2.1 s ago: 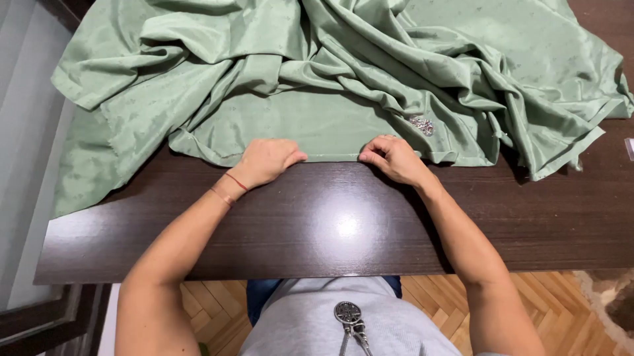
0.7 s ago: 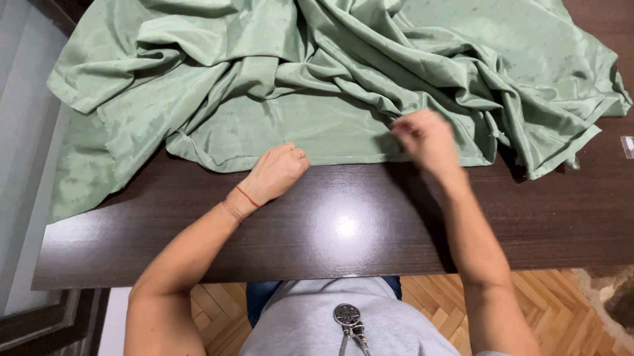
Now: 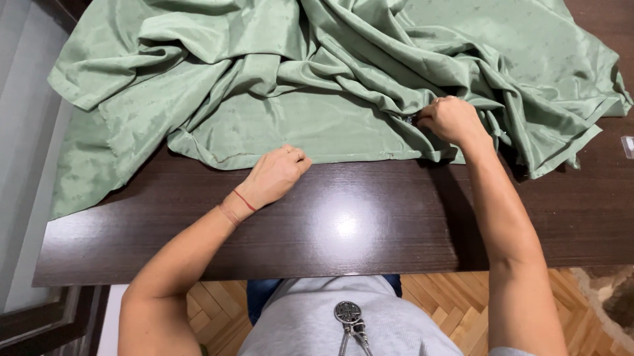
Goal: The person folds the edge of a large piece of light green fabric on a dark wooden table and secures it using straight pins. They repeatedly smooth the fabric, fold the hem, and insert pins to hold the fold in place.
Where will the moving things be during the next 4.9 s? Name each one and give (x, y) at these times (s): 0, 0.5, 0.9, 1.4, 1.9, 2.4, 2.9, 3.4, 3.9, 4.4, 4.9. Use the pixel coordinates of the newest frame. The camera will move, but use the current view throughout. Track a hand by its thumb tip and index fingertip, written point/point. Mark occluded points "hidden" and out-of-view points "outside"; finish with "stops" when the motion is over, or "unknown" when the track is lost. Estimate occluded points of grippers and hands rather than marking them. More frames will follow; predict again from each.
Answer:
right hand: (421, 122)/(422, 120) (424, 125)/(428, 121) (430, 122)/(436, 120) (426, 111)/(434, 110) (395, 101)/(399, 97) (421, 123)/(422, 121) (429, 114)/(431, 113) (331, 149)/(323, 144) (317, 157)/(318, 152) (319, 159)/(319, 155) (319, 162)/(321, 158)

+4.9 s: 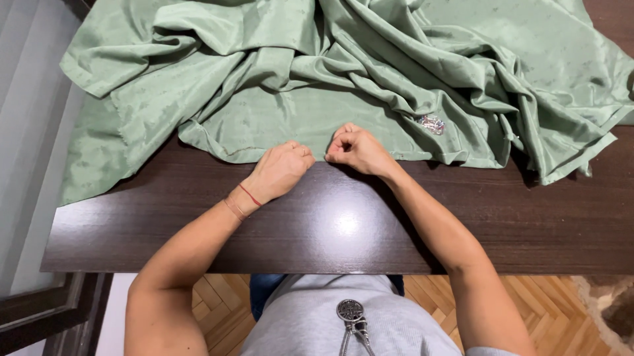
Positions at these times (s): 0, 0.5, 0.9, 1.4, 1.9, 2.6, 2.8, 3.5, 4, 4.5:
light green fabric: (341, 82) (341, 81) (342, 81) (342, 81) (343, 83) (345, 78) (346, 79) (346, 78) (317, 84) (302, 83)
small clear box of pins: (430, 124) (430, 124) (430, 124) (430, 124) (430, 124) (433, 121) (434, 122) (345, 113) (402, 113) (395, 121)
left hand: (307, 163)/(305, 169) (311, 166)/(307, 168) (317, 171)/(309, 168) (319, 177)/(311, 171) (268, 168)/(264, 155) (207, 154)/(211, 132) (205, 145)/(210, 136) (297, 151)/(306, 150) (255, 156)/(241, 152) (238, 117)/(207, 95)
right hand: (329, 159)/(331, 155) (329, 158)/(331, 153) (326, 164)/(330, 158) (333, 167)/(336, 161) (335, 173)/(335, 153) (441, 132)/(434, 116) (436, 135)/(435, 112) (343, 128)/(337, 104) (398, 125)/(400, 105) (393, 133)/(398, 112)

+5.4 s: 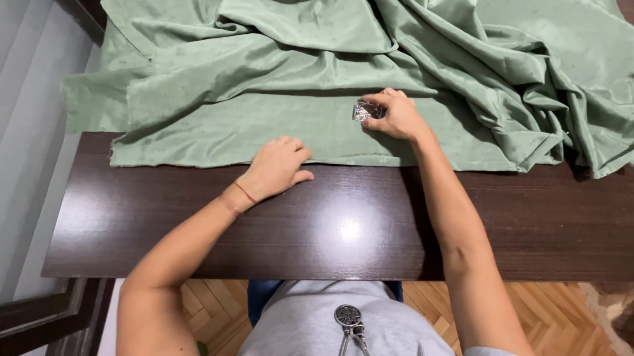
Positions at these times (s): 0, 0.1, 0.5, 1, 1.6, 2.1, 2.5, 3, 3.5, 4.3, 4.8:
left hand: (312, 178)/(309, 156) (308, 168)/(304, 159) (302, 166)/(300, 157) (306, 161)/(298, 163) (300, 158)/(293, 162) (297, 153)/(283, 161) (316, 165)/(309, 154) (323, 173)/(321, 171) (325, 172)/(327, 164) (329, 171)/(325, 170) (326, 171)/(322, 170)
right hand: (363, 126)/(363, 99) (368, 133)/(370, 93) (409, 171)/(408, 161) (393, 170)/(392, 161) (394, 170)/(394, 163) (394, 164)/(394, 165) (395, 168)/(396, 165) (389, 179)/(386, 172) (390, 175)/(389, 168) stops

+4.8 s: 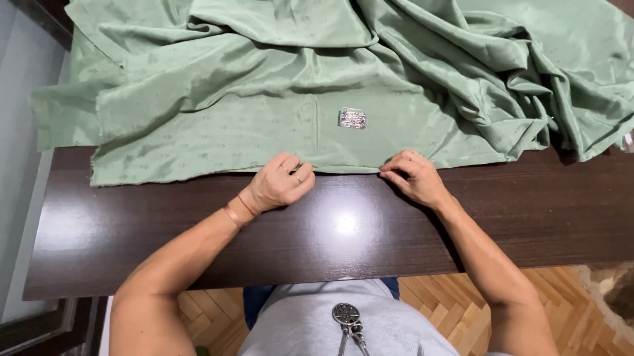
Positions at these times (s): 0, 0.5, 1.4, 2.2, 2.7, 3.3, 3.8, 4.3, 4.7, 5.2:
light green fabric: (333, 79) (332, 79) (332, 82) (332, 96) (330, 81) stops
left hand: (315, 175)/(310, 174) (312, 172)/(300, 169) (298, 175)/(291, 176) (292, 196)/(295, 194) (301, 175)/(297, 176) (300, 168)/(288, 170) (298, 166)/(280, 171) (298, 166)/(279, 167) (297, 164)/(279, 168) (309, 164)/(310, 165)
right hand: (381, 174)/(381, 170) (375, 181)/(382, 179) (389, 181)/(387, 175) (389, 200)/(386, 195) (387, 180)/(385, 175) (388, 169)/(384, 168) (404, 160)/(398, 160) (403, 175)/(401, 168) (398, 173)/(402, 172) (394, 173)/(395, 155)

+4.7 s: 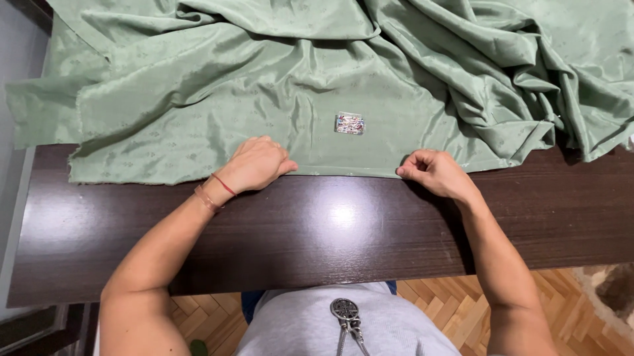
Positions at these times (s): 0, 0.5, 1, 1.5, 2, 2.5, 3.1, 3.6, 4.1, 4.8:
left hand: (296, 166)/(276, 169) (308, 166)/(309, 166) (305, 167)/(310, 174) (303, 176)/(303, 175) (299, 179)/(298, 180) (300, 171)/(299, 175) (303, 172)/(300, 173) (306, 175)/(301, 170) (302, 170)/(295, 178) (283, 179)/(279, 177)
right hand: (400, 175)/(405, 173) (396, 175)/(397, 156) (348, 127)/(356, 124) (351, 124)/(356, 119) (347, 131)/(351, 126) (323, 166)/(321, 163) (320, 172)/(315, 167) (317, 170)/(313, 167) (320, 172)/(316, 167) (344, 176)/(343, 160)

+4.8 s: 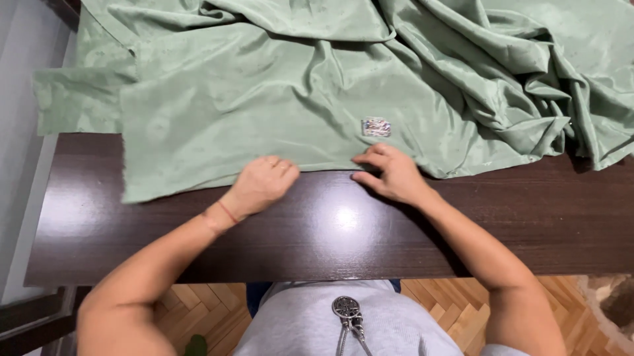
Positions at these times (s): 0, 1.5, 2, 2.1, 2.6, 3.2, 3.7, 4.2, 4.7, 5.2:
left hand: (295, 176)/(291, 174) (218, 171)/(211, 170) (218, 193)/(209, 192) (214, 191)/(205, 195) (206, 201)/(208, 197) (203, 212)/(202, 211) (200, 207)/(199, 205) (198, 208)/(195, 207) (196, 213)/(193, 214) (194, 208)/(190, 211)
right hand: (355, 175)/(354, 160) (373, 167)/(374, 161) (375, 180)/(373, 172) (377, 173)/(377, 169) (372, 174)/(368, 162) (389, 186)/(382, 168) (378, 181)/(377, 174) (379, 179)/(371, 169) (378, 188)/(379, 178) (372, 177)/(377, 177)

